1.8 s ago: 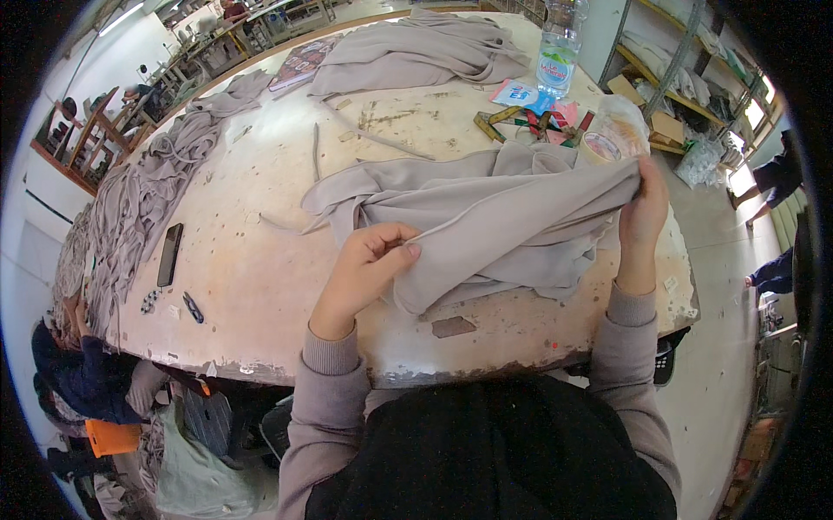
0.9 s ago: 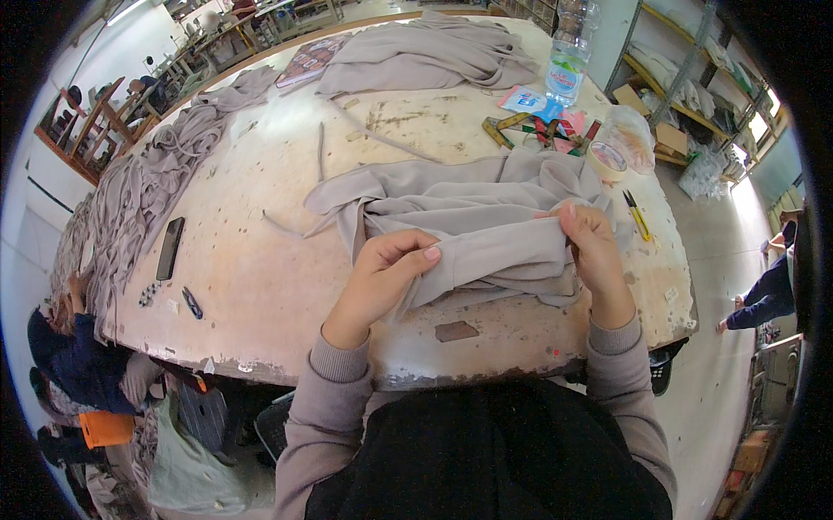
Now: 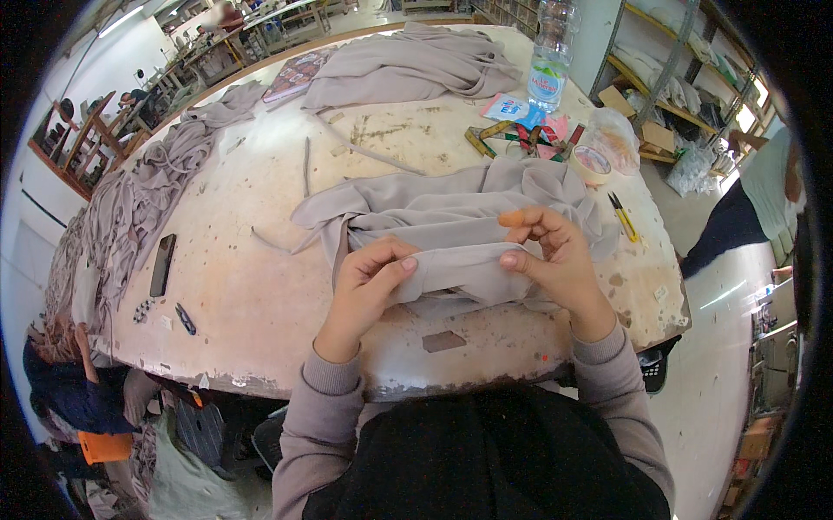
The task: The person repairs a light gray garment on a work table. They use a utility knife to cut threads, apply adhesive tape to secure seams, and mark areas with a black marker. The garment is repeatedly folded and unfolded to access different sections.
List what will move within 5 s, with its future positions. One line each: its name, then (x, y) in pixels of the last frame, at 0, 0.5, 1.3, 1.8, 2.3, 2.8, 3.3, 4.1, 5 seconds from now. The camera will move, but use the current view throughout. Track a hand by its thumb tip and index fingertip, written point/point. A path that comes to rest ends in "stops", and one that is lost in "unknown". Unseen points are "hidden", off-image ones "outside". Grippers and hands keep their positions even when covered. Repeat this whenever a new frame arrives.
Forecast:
roll of masking tape: (591, 164) (591, 164) (591, 164) (589, 165) (586, 160) (480, 296) (478, 312) (438, 267) (420, 262)
left hand: (411, 262)/(422, 263) (439, 270)/(443, 260) (425, 248)/(422, 236) (407, 244)/(410, 228) (403, 250)/(417, 238) (471, 301)/(478, 314) (459, 321)/(481, 333) (451, 316)/(444, 309) (427, 285)/(431, 286)
right hand: (500, 261)/(500, 219) (491, 265)/(491, 212) (553, 189)/(557, 162) (596, 184)/(599, 167) (603, 168)/(596, 165) (494, 267)/(510, 277) (493, 287)/(509, 289) (488, 288)/(489, 230) (476, 290)/(488, 229)

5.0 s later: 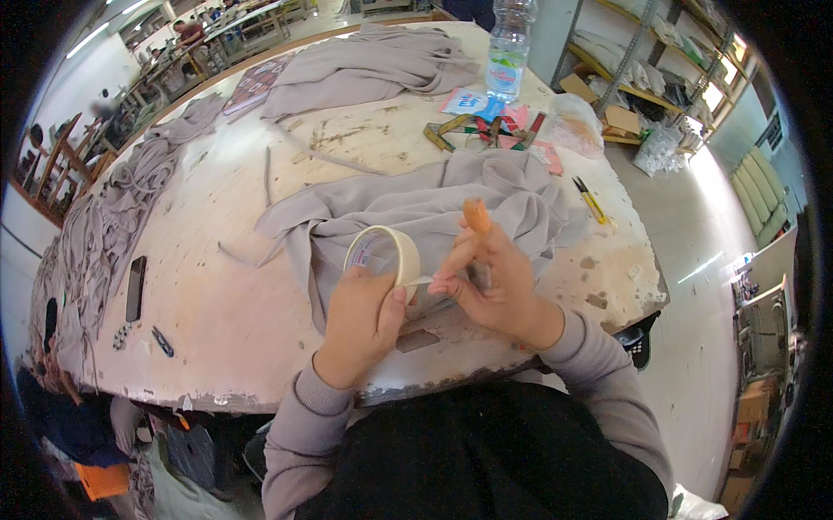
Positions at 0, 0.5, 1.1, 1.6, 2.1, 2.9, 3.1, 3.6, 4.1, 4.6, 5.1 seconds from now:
light gray garment: (423, 214) (423, 214) (413, 234) (407, 233) (408, 234) (415, 230) (411, 229) (413, 230) (420, 233) (415, 236) (407, 236)
roll of masking tape: (383, 263) (445, 236) (536, 162) stops
left hand: (393, 286)/(398, 287) (387, 277)/(388, 263) (405, 266)/(398, 255) (406, 261)/(411, 258) (419, 273)/(428, 276) (415, 284)/(400, 263) (452, 294)/(430, 268) (417, 276)/(409, 265) (384, 260)/(389, 259) (380, 250)/(390, 276) (391, 259)/(396, 286)
right hand: (442, 286)/(448, 224) (474, 234)/(477, 221) (457, 243)/(461, 227) (461, 253)/(465, 199) (438, 278)/(436, 225) (493, 217)/(496, 219) (470, 230)/(462, 226) (454, 245)/(451, 252) (505, 194)/(501, 218) (472, 233)/(473, 218) (448, 271)/(437, 237)

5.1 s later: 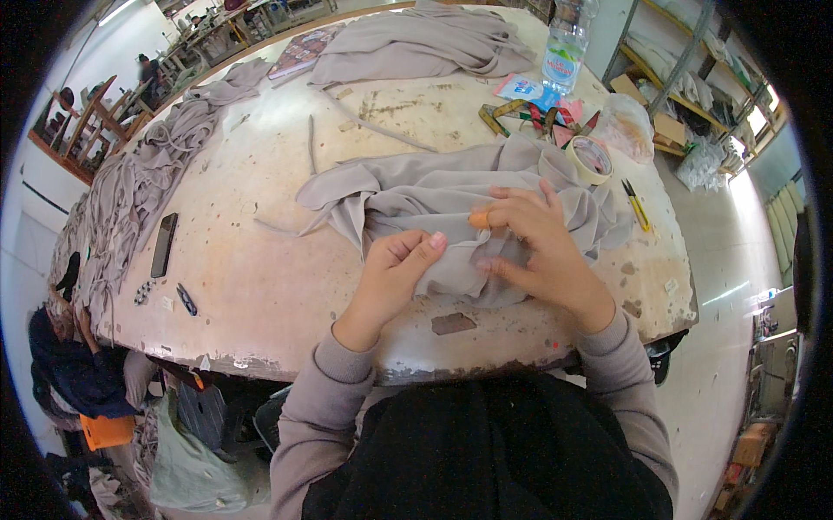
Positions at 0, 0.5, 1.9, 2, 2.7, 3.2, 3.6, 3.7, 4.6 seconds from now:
light gray garment: (458, 216) (468, 218) (495, 220) (492, 218) (472, 181) (495, 222) (507, 226) stops
left hand: (440, 237)/(442, 265) (438, 244)/(437, 263) (429, 248)/(418, 241) (423, 245)/(414, 237) (220, 50)/(205, 53) (403, 239)/(401, 232) (429, 251)/(434, 247) (413, 244)/(423, 240) (420, 241)/(426, 240)
right hand: (496, 257)/(489, 220) (521, 226)/(537, 247) (599, 179)/(588, 186) (611, 181)/(599, 185) (613, 163)/(600, 161) (603, 159)/(614, 141) (546, 197)/(544, 202) (556, 192)/(554, 202) (546, 191)/(549, 173)

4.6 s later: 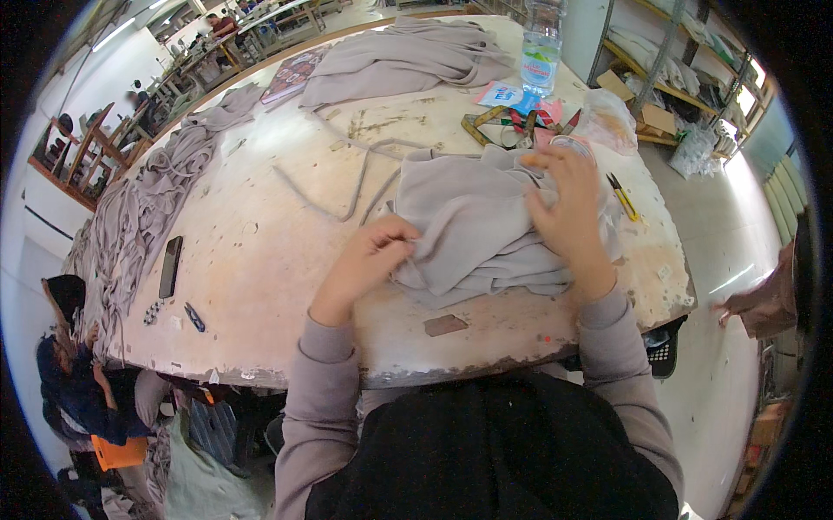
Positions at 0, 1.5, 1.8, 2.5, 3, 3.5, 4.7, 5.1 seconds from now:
light gray garment: (488, 224) (482, 211) (478, 221) (484, 225) (464, 219) (466, 211) stops
yellow thread snips: (622, 196) (622, 196) (622, 196) (621, 186) (519, 225) (487, 239) (487, 250) (492, 244)
left hand: (407, 248)/(413, 247) (456, 256)/(456, 262) (449, 248)/(446, 257) (438, 237)/(440, 234) (437, 238)/(441, 239) (441, 240)/(443, 251) (442, 243)/(451, 254) (443, 240)/(453, 253)
right hand: (523, 191)/(525, 173) (475, 242)/(475, 245) (548, 178)/(549, 168) (623, 183)/(628, 174) (508, 218)/(504, 200) (477, 252)/(488, 223) (477, 258)/(492, 244) (478, 255)/(490, 237)

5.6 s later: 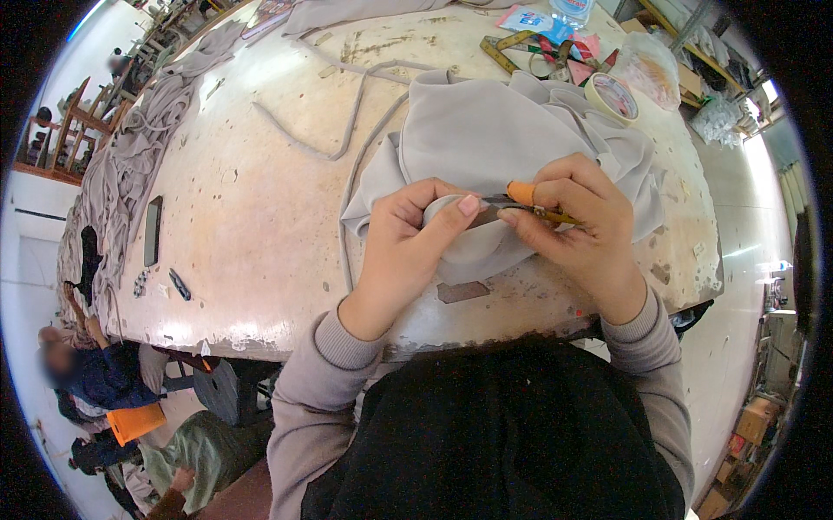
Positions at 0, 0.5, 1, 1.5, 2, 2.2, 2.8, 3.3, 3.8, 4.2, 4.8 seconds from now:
yellow thread snips: (527, 207) (549, 196) (553, 198) (554, 199) (530, 191) (518, 204) (506, 207) (499, 205) (501, 204) (499, 205) (513, 195)
left hand: (472, 202)/(478, 210) (480, 221)/(473, 212) (482, 210)/(474, 204) (483, 208)/(478, 200) (475, 206)/(475, 196) (476, 207)/(474, 199) (481, 215)/(475, 206) (481, 213)/(473, 202) (482, 215)/(475, 205) (480, 212)/(472, 202) (469, 206)/(465, 201)
right hand: (514, 215)/(530, 196) (504, 206)/(502, 206) (501, 206)/(494, 198) (503, 206)/(500, 209) (530, 209)/(542, 209) (517, 216)/(538, 213) (501, 221)/(534, 218) (503, 217)/(531, 222) (502, 218)/(533, 220) (498, 217)/(534, 220) (510, 205)/(538, 215)

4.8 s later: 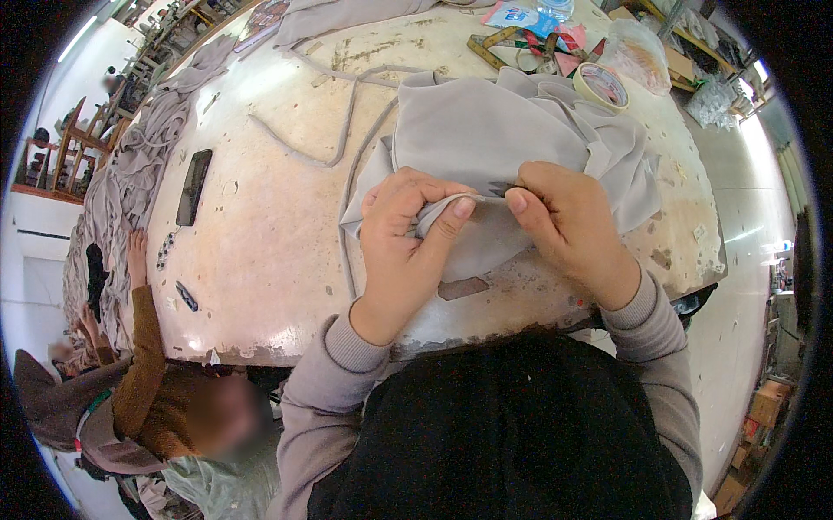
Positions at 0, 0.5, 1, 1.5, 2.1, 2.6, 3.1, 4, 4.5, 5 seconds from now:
light gray garment: (497, 153) (499, 152) (496, 156) (493, 154) (495, 167) (501, 162) (503, 165) (537, 169) (517, 168) (515, 155)
yellow thread snips: (501, 188) (491, 198) (537, 171) (541, 162) (577, 131) (637, 101) (619, 125) (682, 130) (648, 98) (526, 184)
left hand: (461, 203)/(457, 198) (473, 208)/(465, 203) (484, 212)/(488, 219) (471, 200)/(488, 203) (475, 211)/(474, 172) (489, 226)/(478, 215) (489, 202)/(474, 185) (392, 177)/(388, 171) (417, 198)/(410, 173) (418, 185)/(420, 185)
right hand: (500, 199)/(531, 207) (496, 203)/(527, 214) (492, 184)/(490, 197) (507, 170)/(490, 183) (532, 138)/(529, 135) (604, 86)/(597, 80) (573, 128)/(570, 120) (699, 96)/(694, 113) (605, 95)/(612, 75) (482, 207)/(485, 206)

